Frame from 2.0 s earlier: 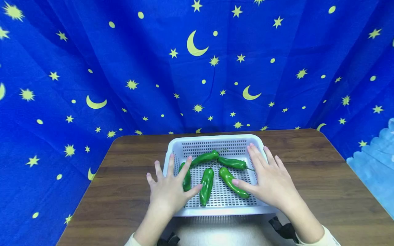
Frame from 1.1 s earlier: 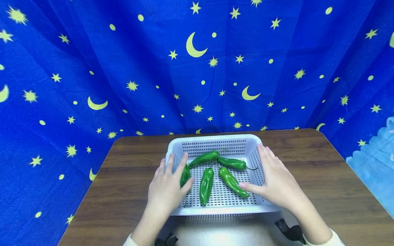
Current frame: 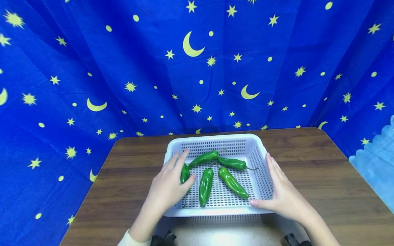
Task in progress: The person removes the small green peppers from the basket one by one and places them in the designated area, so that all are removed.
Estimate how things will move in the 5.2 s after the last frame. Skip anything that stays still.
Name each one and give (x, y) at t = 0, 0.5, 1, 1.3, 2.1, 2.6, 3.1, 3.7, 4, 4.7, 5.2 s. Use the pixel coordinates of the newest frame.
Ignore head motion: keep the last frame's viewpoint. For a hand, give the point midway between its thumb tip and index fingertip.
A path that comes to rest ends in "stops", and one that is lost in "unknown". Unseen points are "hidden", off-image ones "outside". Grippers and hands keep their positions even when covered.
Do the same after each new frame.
green pepper: (231, 182) (231, 182) (231, 182) (231, 182) (231, 182) (231, 182) (234, 182) (234, 183) (234, 182) (231, 168) (215, 153)
left hand: (191, 162) (202, 164) (209, 167) (219, 163) (230, 171) (233, 180) (231, 182) (230, 184) (230, 183) (227, 169) (213, 155)

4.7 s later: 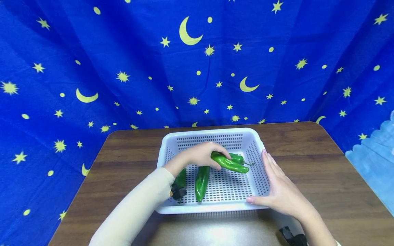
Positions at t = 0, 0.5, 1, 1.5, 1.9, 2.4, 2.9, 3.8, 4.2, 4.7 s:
green pepper: (228, 163) (212, 149) (190, 145) (167, 142) (146, 139) (128, 144) (123, 151) (124, 158) (126, 162) (126, 162)
left hand: (224, 165) (210, 151) (191, 146) (172, 143) (154, 139) (137, 142) (130, 152) (135, 160) (137, 157) (157, 128)

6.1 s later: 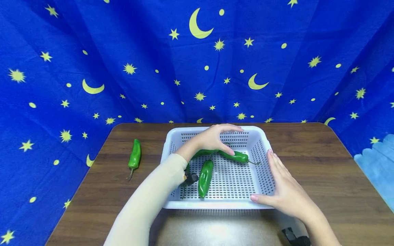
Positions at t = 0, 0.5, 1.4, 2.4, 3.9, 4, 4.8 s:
green pepper: (237, 157) (237, 157) (239, 159) (240, 157) (239, 137) (239, 137) (227, 132)
left hand: (238, 143) (242, 153) (241, 163) (242, 158) (241, 137) (241, 137) (231, 131)

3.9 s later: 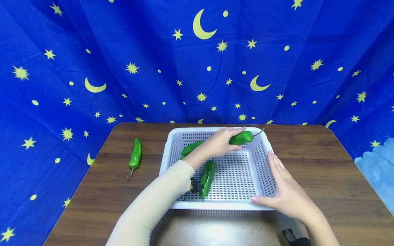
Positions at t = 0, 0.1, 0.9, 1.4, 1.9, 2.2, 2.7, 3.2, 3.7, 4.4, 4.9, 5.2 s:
green pepper: (241, 138) (241, 138) (229, 133) (208, 128) (190, 127) (176, 129) (151, 139) (146, 151) (152, 154) (156, 164) stops
left hand: (243, 138) (243, 138) (233, 132) (215, 123) (199, 119) (186, 118) (159, 125) (152, 137) (157, 146) (157, 146) (153, 138) (168, 130)

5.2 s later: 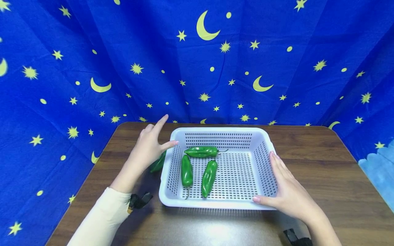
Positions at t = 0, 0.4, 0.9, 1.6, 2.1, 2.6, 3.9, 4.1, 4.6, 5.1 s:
green pepper: (209, 178) (209, 178) (209, 178) (209, 178) (209, 178) (211, 181) (209, 178) (211, 171) (201, 157) (179, 145)
left hand: (171, 129) (193, 132) (210, 142) (219, 162) (219, 170) (221, 173) (225, 168) (225, 160) (215, 142) (190, 128)

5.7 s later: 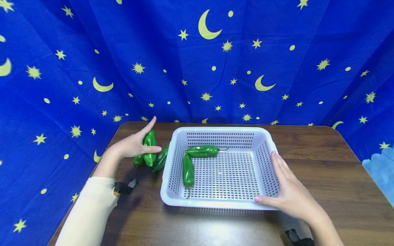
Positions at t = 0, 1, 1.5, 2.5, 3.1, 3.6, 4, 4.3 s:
green pepper: (150, 148) (151, 162) (152, 162) (155, 163) stops
green pepper: (188, 170) (188, 170) (188, 170) (188, 170) (188, 170) (193, 171) (196, 169) (196, 166)
left hand: (157, 131) (160, 150) unknown

